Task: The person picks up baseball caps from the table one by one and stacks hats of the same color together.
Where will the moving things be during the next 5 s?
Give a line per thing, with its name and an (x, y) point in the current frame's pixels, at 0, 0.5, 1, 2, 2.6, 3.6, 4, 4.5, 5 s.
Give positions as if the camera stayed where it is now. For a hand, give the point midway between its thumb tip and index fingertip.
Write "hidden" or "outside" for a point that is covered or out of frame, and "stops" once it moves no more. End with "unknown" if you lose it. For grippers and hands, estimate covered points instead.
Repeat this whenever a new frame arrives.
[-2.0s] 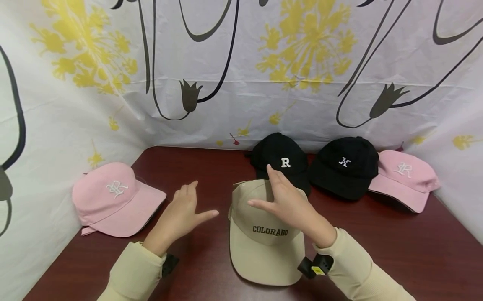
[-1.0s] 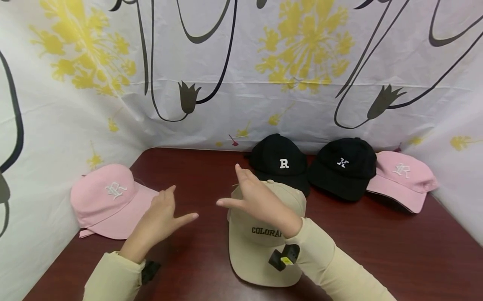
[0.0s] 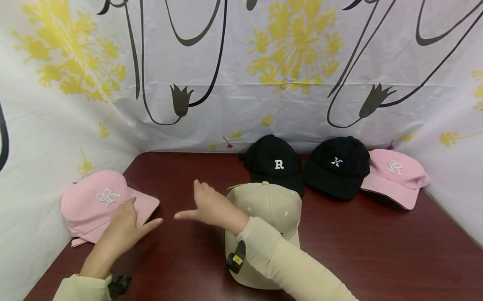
pink baseball cap: (103, 203) (103, 203) (103, 203) (103, 203) (107, 201) (113, 195) (118, 194) (123, 195) (129, 194)
left hand: (152, 209) (138, 213) (126, 222) (109, 225) (105, 226) (109, 218) (112, 212) (115, 212) (121, 209)
right hand: (190, 198) (182, 203) (172, 206) (162, 204) (153, 200) (152, 205) (153, 200) (154, 196) (160, 195)

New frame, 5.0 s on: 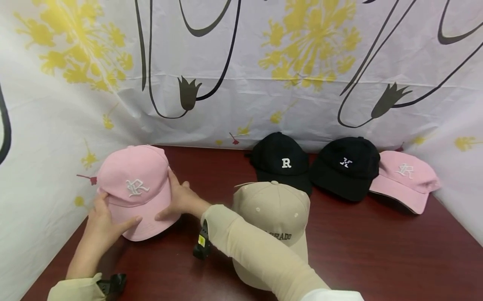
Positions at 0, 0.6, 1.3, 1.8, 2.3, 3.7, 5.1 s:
pink baseball cap: (136, 191) (148, 190) (159, 194) (164, 203) (170, 214) (183, 232) (183, 231)
left hand: (127, 205) (138, 203) (146, 204) (148, 211) (153, 219) (167, 237) (166, 234)
right hand: (166, 191) (178, 191) (187, 195) (193, 205) (200, 215) (211, 235) (211, 232)

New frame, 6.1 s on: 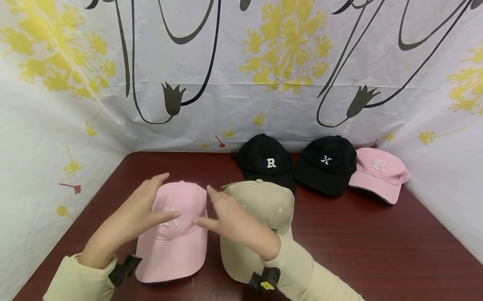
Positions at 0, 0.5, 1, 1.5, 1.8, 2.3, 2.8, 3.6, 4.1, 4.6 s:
left hand: (179, 194) (207, 180) (241, 171) (268, 168) (286, 168) (320, 170) (340, 171) (368, 178) (369, 178) (369, 185)
right hand: (205, 201) (237, 175) (275, 166) (305, 166) (323, 169) (348, 173) (367, 179) (393, 184) stops

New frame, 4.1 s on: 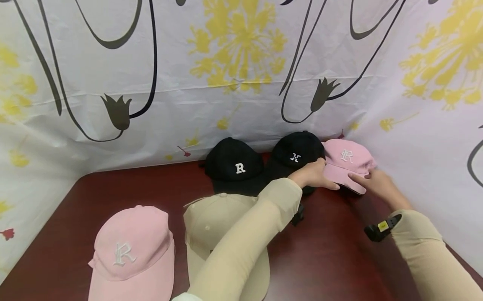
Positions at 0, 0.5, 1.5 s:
left hand: (336, 173) (338, 180) (343, 183)

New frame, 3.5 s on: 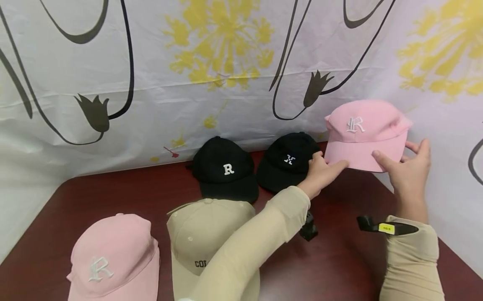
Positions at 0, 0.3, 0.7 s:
pink baseball cap: (366, 135) (350, 127) (333, 124)
left hand: (340, 157) (322, 150) (310, 149)
right hand: (403, 144) (387, 139) (367, 138)

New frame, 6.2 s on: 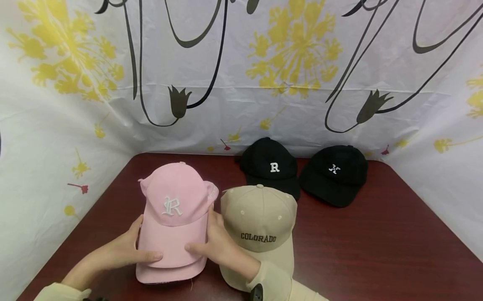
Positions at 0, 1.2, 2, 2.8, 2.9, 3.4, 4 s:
left hand: (156, 231) (154, 241) (153, 241) (167, 215) (172, 212) (202, 192) (234, 183)
right hand: (204, 222) (203, 230) (204, 229) (212, 223) (218, 218) (251, 198) (276, 191)

